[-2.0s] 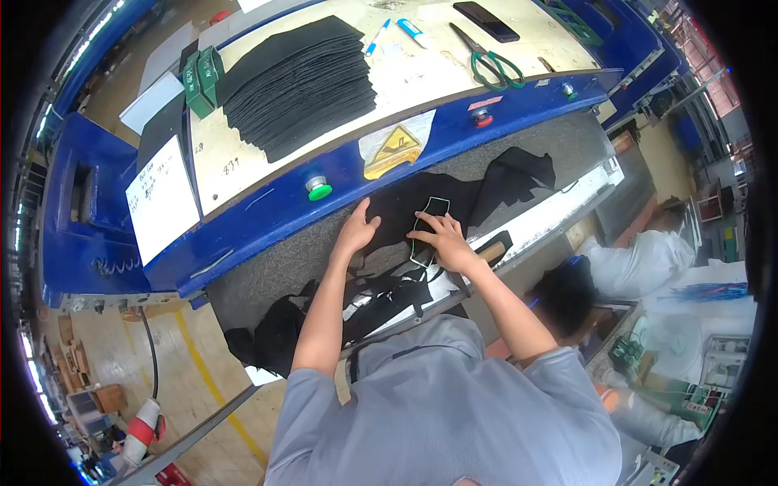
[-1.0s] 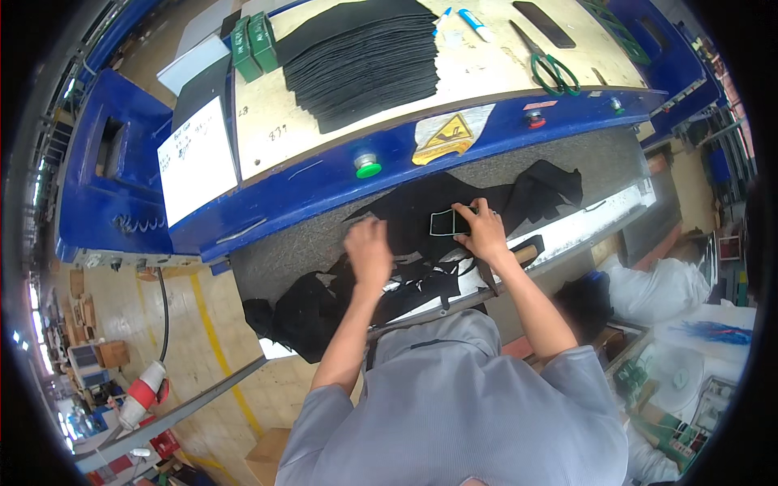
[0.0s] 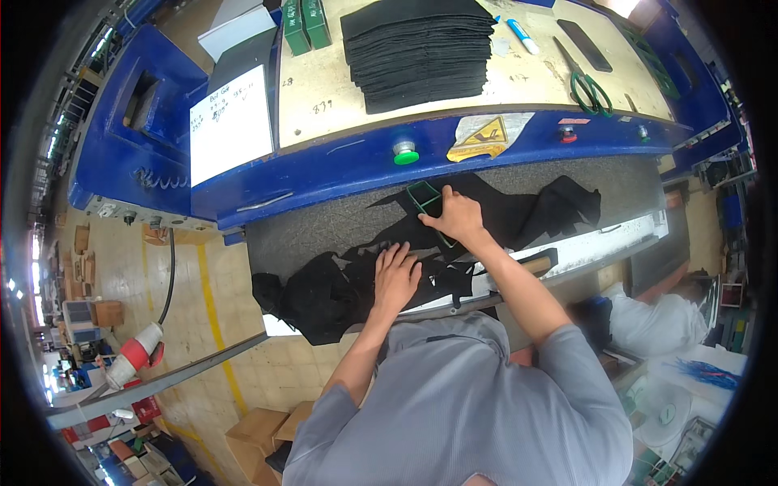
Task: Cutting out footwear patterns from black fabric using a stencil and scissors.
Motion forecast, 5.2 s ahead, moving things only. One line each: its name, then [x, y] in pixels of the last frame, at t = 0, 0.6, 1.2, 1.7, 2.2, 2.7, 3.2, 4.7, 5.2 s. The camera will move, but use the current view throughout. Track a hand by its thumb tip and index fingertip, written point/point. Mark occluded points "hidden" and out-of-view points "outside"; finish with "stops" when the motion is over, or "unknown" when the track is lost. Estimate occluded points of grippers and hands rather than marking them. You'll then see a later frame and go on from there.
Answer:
green metal cutting die: [432, 208] [418, 212] [415, 211] [418, 211] [418, 210] [418, 209] [407, 200] stops
grey sliding cutting table: [459, 231] [459, 231] [459, 231] [459, 231] [459, 231] [459, 231] [459, 231] [454, 197] [453, 221]
left hand: [419, 264]/[413, 256] [410, 263]/[401, 245] [408, 255]/[399, 243] [409, 256]/[397, 242] [416, 251]/[397, 233] [415, 253]/[396, 235] [402, 267]/[392, 254] [385, 226]/[381, 235] [392, 269]/[385, 280]
right hand: [424, 216]/[449, 198] [433, 218]/[440, 203] [430, 224]/[437, 209] [434, 227]/[438, 214] [443, 232]/[438, 217] [445, 231]/[438, 219] [458, 230]/[450, 224] [448, 237]/[454, 220] [453, 273]/[458, 267]

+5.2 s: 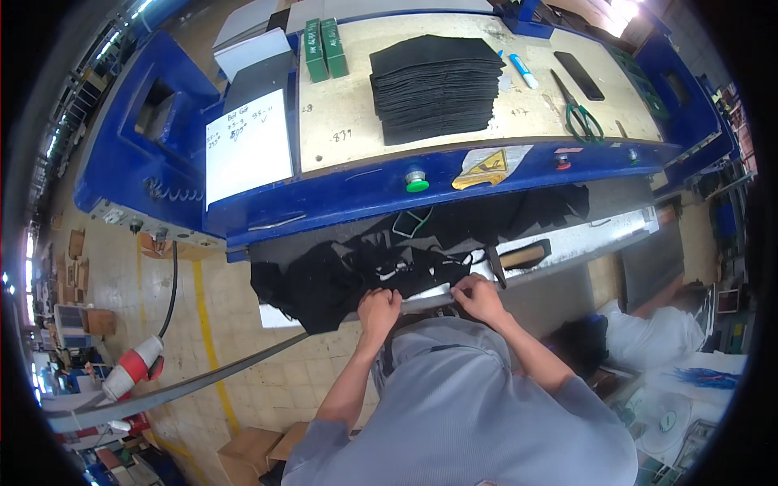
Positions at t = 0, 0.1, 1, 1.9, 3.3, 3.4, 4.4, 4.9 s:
green metal cutting die: [412, 221] [412, 221] [490, 241] [489, 247] [489, 247] [489, 247] [505, 240] [505, 241]
large black fabric sheet: [440, 231] [440, 231] [440, 231] [440, 231] [440, 231] [440, 231] [478, 233] [485, 240]
black cut fabric piece: hidden hidden [417, 241] [424, 283] [430, 50] [430, 49] [424, 53] [424, 53]
grey sliding cutting table: [453, 245] [455, 250] [469, 256] stops
left hand: [395, 291]/[388, 302] [402, 294]/[392, 306] [430, 264]/[414, 246] [407, 297]/[414, 285] [389, 43]/[370, 35] [392, 47]/[371, 37] [450, 247]/[446, 221] [453, 235]/[448, 212]
right hand: [454, 294]/[459, 289] [447, 286]/[449, 283] [472, 256]/[484, 263] [441, 277]/[446, 255] [475, 32]/[480, 45] [475, 33]/[480, 46] [496, 256]/[496, 251] [495, 252]/[497, 250]

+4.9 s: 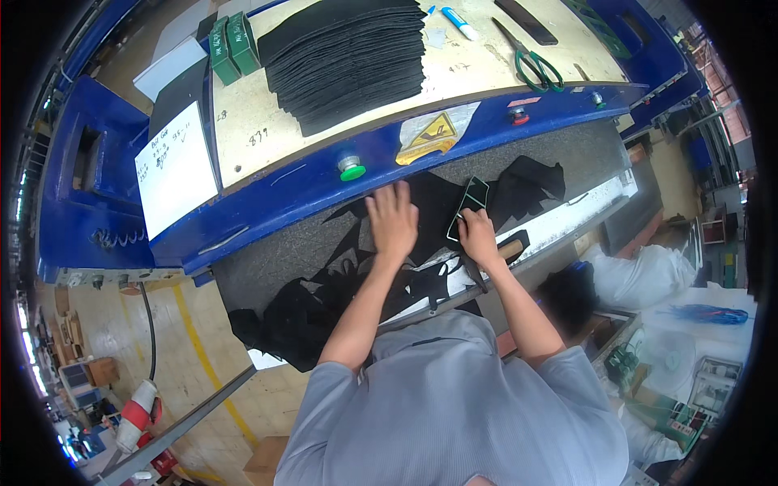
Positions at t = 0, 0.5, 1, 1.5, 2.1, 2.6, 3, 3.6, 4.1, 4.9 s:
green metal cutting die: [469, 209] [430, 200] [427, 204] [418, 218] [409, 208] stops
left hand: [412, 212]/[402, 189] [419, 271]/[417, 242] [418, 281]/[417, 266] [409, 273]/[408, 267] [404, 248]/[390, 232] [413, 242]/[392, 228] stops
right hand: [461, 222]/[463, 220] [456, 212]/[448, 207] [443, 223]/[445, 205] [434, 231]/[433, 224] [439, 212]/[431, 208] [433, 229]/[424, 222] [431, 232]/[422, 222] [436, 232]/[423, 224] [443, 237]/[430, 233] [438, 238]/[425, 230]

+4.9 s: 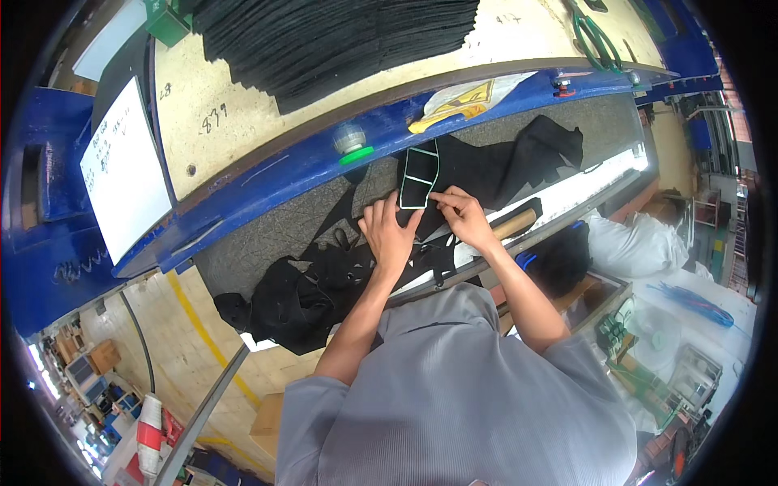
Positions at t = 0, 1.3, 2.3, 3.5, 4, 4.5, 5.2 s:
green metal cutting die: [419, 174] hidden [414, 169] [507, 170] [496, 176] [507, 176] [507, 176]
black cut fabric piece: hidden hidden hidden [406, 174] [358, 182] [452, 209] outside
grey sliding cutting table: [438, 200] [454, 183] [439, 197] [461, 196] stops
left hand: [419, 211]/[397, 194] [352, 238]/[346, 252] [381, 271]/[369, 283] [435, 185]/[413, 165] [380, 185]/[360, 184] [465, 220]/[410, 203] outside
right hand: [446, 205]/[431, 195] [376, 200]/[384, 210] [429, 230]/[430, 223] [487, 180]/[498, 187] [484, 199]/[487, 186] [474, 238]/[466, 243] outside

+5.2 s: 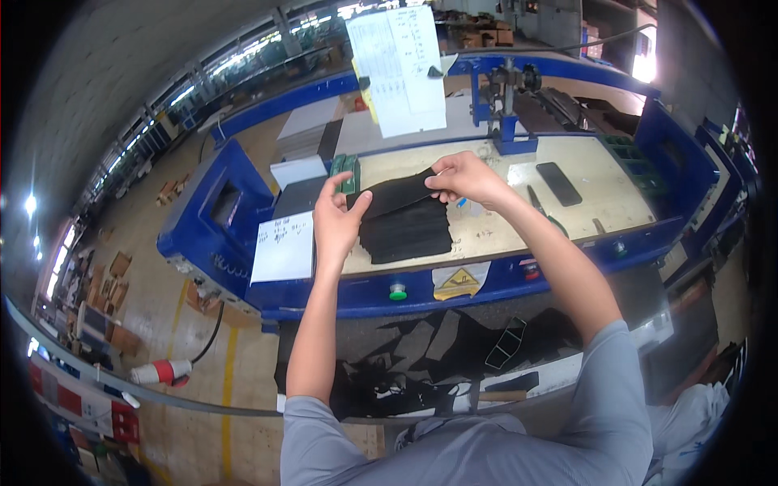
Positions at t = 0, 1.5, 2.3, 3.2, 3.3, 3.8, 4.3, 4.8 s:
green metal cutting die: [506, 344] [506, 340] [579, 370] stops
large black fabric sheet: [468, 346] [468, 346] [483, 349] [482, 349] [498, 352] [504, 355] [545, 382] [578, 385]
left hand: [367, 200]/[350, 181] [434, 351]/[433, 342] [467, 334]/[465, 316] [424, 366]/[427, 361] [441, 380]/[445, 376] [410, 327]/[413, 325] [446, 397]/[448, 392] [473, 410]/[480, 404]
right hand: [430, 185]/[435, 186] [504, 347]/[506, 338] [569, 371]/[575, 371] [569, 316]/[571, 315] [563, 331]/[564, 331] [586, 313]/[589, 315] [620, 349]/[624, 350] [649, 363]/[651, 362]

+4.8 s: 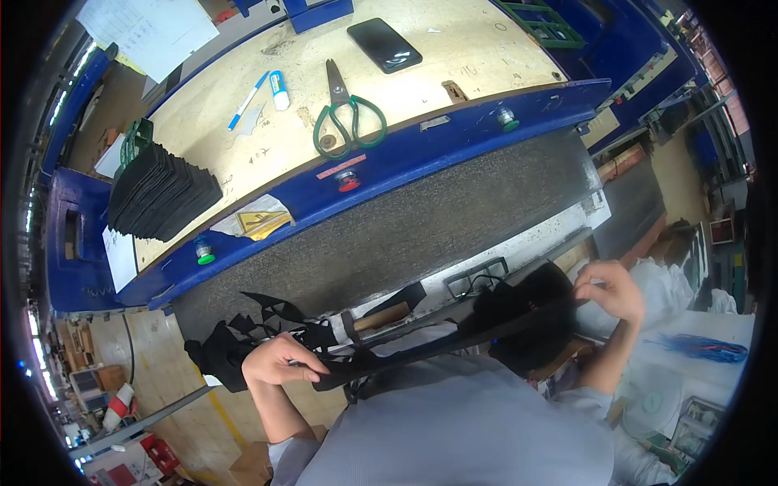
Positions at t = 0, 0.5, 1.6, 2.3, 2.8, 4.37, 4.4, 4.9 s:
green metal cutting die: [475, 278] [475, 278] [475, 278] [475, 278] [468, 280] [536, 180] stops
large black fabric sheet: [450, 340] [464, 289] [533, 178] [522, 167] [521, 169] [544, 158] stops
left hand: [319, 377]/[326, 370] [316, 333]/[315, 338] [453, 177]/[443, 177] [434, 178]/[421, 169] [476, 304]/[471, 295] [524, 243]/[521, 238] [525, 233]/[521, 227] [517, 195]/[509, 172]
right hand: [573, 293]/[577, 289] [549, 288]/[551, 283] [562, 161]/[566, 153] [555, 139]/[562, 130] [572, 189]/[577, 191] [556, 187]/[551, 166] stops

